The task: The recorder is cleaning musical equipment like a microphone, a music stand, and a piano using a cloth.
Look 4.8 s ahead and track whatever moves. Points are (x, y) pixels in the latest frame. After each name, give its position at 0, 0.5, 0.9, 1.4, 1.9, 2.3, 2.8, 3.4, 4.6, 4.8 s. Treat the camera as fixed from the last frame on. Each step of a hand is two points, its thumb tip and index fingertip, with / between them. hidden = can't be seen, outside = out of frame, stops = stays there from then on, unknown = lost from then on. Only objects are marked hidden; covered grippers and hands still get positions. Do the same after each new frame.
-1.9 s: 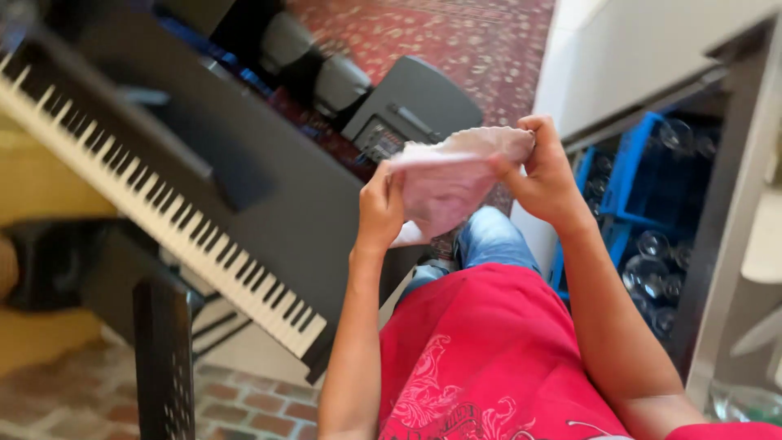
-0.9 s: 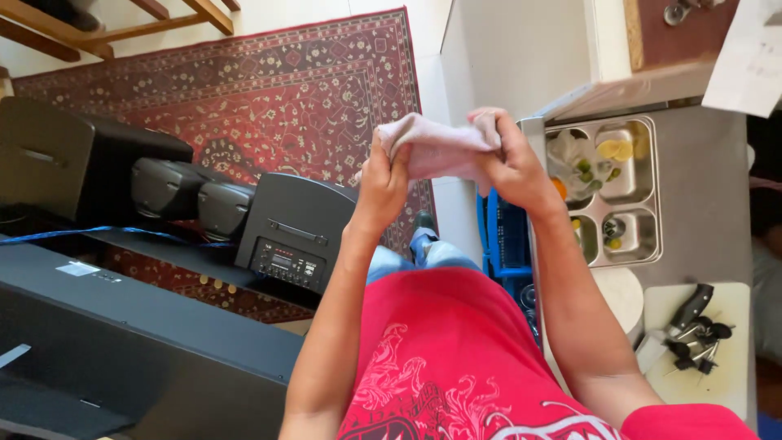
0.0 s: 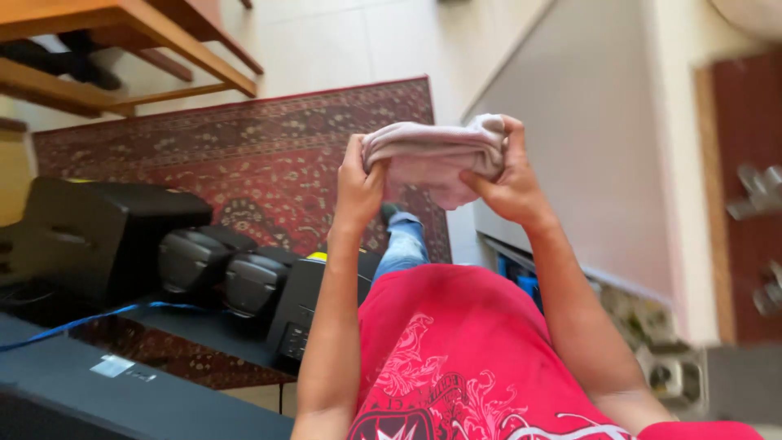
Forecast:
pale pink cloth: (435, 159) (309, 110) (230, 120) (212, 188) (241, 322) (241, 403) outside outside outside (125, 439)
left hand: (384, 150)/(378, 140) (281, 121)/(243, 107) (234, 164)/(182, 167) (213, 254)/(202, 266) (270, 363)/(250, 388) outside outside outside outside outside
right hand: (464, 172)/(491, 120) (342, 87)/(341, 52) (248, 84)/(232, 61) (229, 151)/(167, 125) (207, 279)/(183, 289) (197, 369)/(176, 375) (130, 420)/(110, 439) outside outside outside

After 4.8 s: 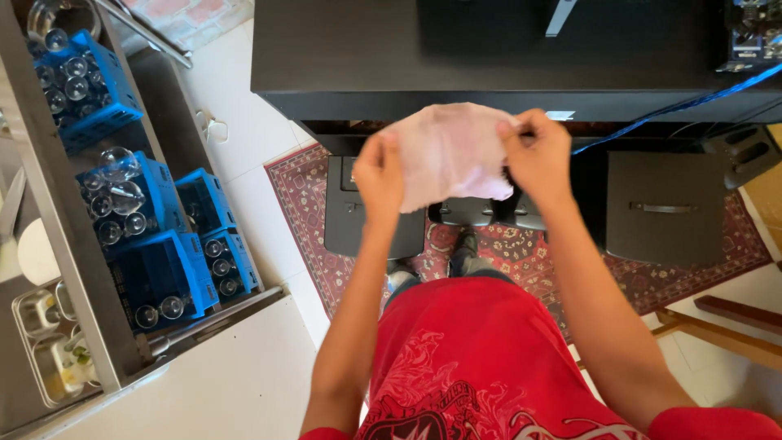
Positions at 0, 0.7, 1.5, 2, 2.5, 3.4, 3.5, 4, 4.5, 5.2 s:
pale pink cloth: (448, 152) (441, 143) (436, 136) (477, 155) (634, 233) outside outside outside outside outside
left hand: (394, 138)/(400, 139) (431, 154)/(428, 137) (422, 150)/(417, 132) (460, 168)/(459, 134) (623, 217)/(623, 198) outside outside outside outside outside
right hand: (500, 125)/(507, 130) (458, 168)/(446, 154) (445, 136)/(481, 94) (494, 178)/(504, 151) (671, 229)/(686, 221) outside outside outside outside outside

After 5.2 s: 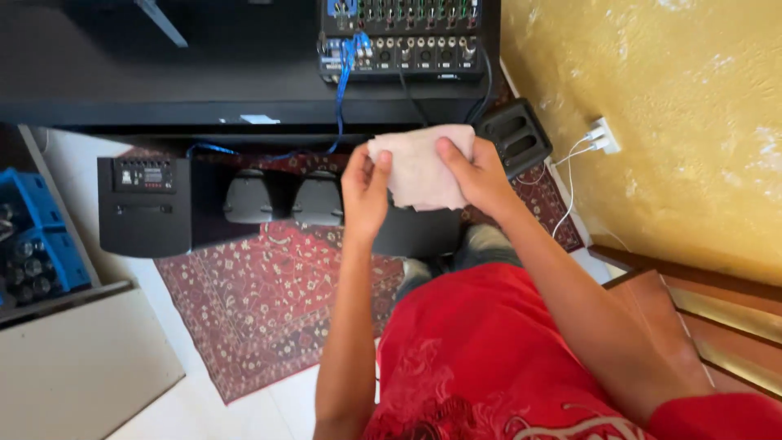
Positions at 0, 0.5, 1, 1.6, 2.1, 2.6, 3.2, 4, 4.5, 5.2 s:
pale pink cloth: (423, 166) (421, 137) outside outside outside (491, 9) (518, 12) (545, 62) (498, 33) (498, 2)
left hand: (385, 152)/(390, 145) (384, 123)/(388, 119) (438, 50)/(435, 46) (433, 33)/(432, 28) (448, 11)/(448, 6) (436, 34)/(436, 28) (412, 88)/(411, 81) (432, 111)/(433, 107) (435, 81)/(423, 94) (428, 78)/(418, 95)
right hand: (441, 144)/(431, 147) (432, 118)/(425, 121) outside outside outside (493, 3)/outside (528, 5)/outside (562, 67)/(569, 51) (497, 54)/(497, 38) (493, 17)/outside

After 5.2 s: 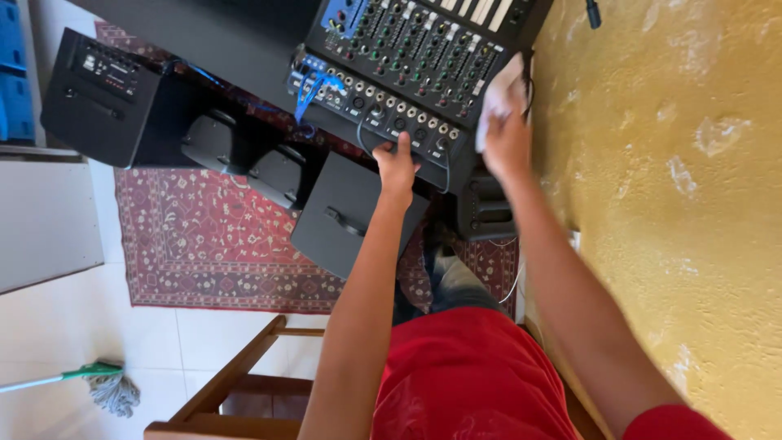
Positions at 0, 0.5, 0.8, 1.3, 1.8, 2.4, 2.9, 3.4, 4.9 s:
pale pink cloth: (503, 98) (489, 126) (492, 117) (509, 153) (468, 182) (483, 185) (556, 111) (479, 115) (499, 126)
left hand: (404, 133)/(393, 140) (408, 135)/(395, 140) (406, 139)/(391, 141) (438, 163)/(432, 153) (438, 187)/(446, 170) (478, 140)/(472, 140) (390, 133)/(386, 126) (422, 130)/(418, 119) (417, 128)/(406, 119)
right hand: (492, 109)/(510, 82) (474, 146)/(490, 122) (487, 124)/(500, 105) (518, 164)/(515, 148) (473, 202)/(486, 172) (491, 157)/(483, 151) (554, 107)/(586, 90) (467, 139)/(472, 120) (506, 115)/(515, 106)

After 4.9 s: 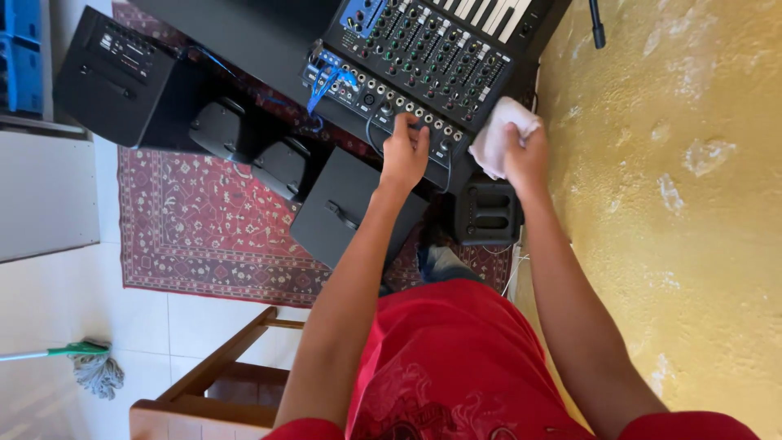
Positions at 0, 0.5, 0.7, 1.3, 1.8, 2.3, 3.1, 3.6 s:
pale pink cloth: (502, 134) (514, 224) (486, 275) (493, 316) (501, 253) (452, 275) (336, 287) (431, 209)
left hand: (425, 130)/(415, 121) (499, 213)/(498, 189) (485, 267)/(485, 218) (495, 298)/(508, 278) (497, 239)/(492, 236) (436, 260)/(442, 247) (330, 263)/(336, 238) (390, 201)/(397, 178)
right hand: (510, 125)/(519, 117) (531, 225)/(537, 206) (511, 287)/(514, 266) (514, 329)/(521, 319) (635, 316)/(637, 307) (539, 273)/(540, 261) (323, 329)/(337, 279) (419, 222)/(455, 182)

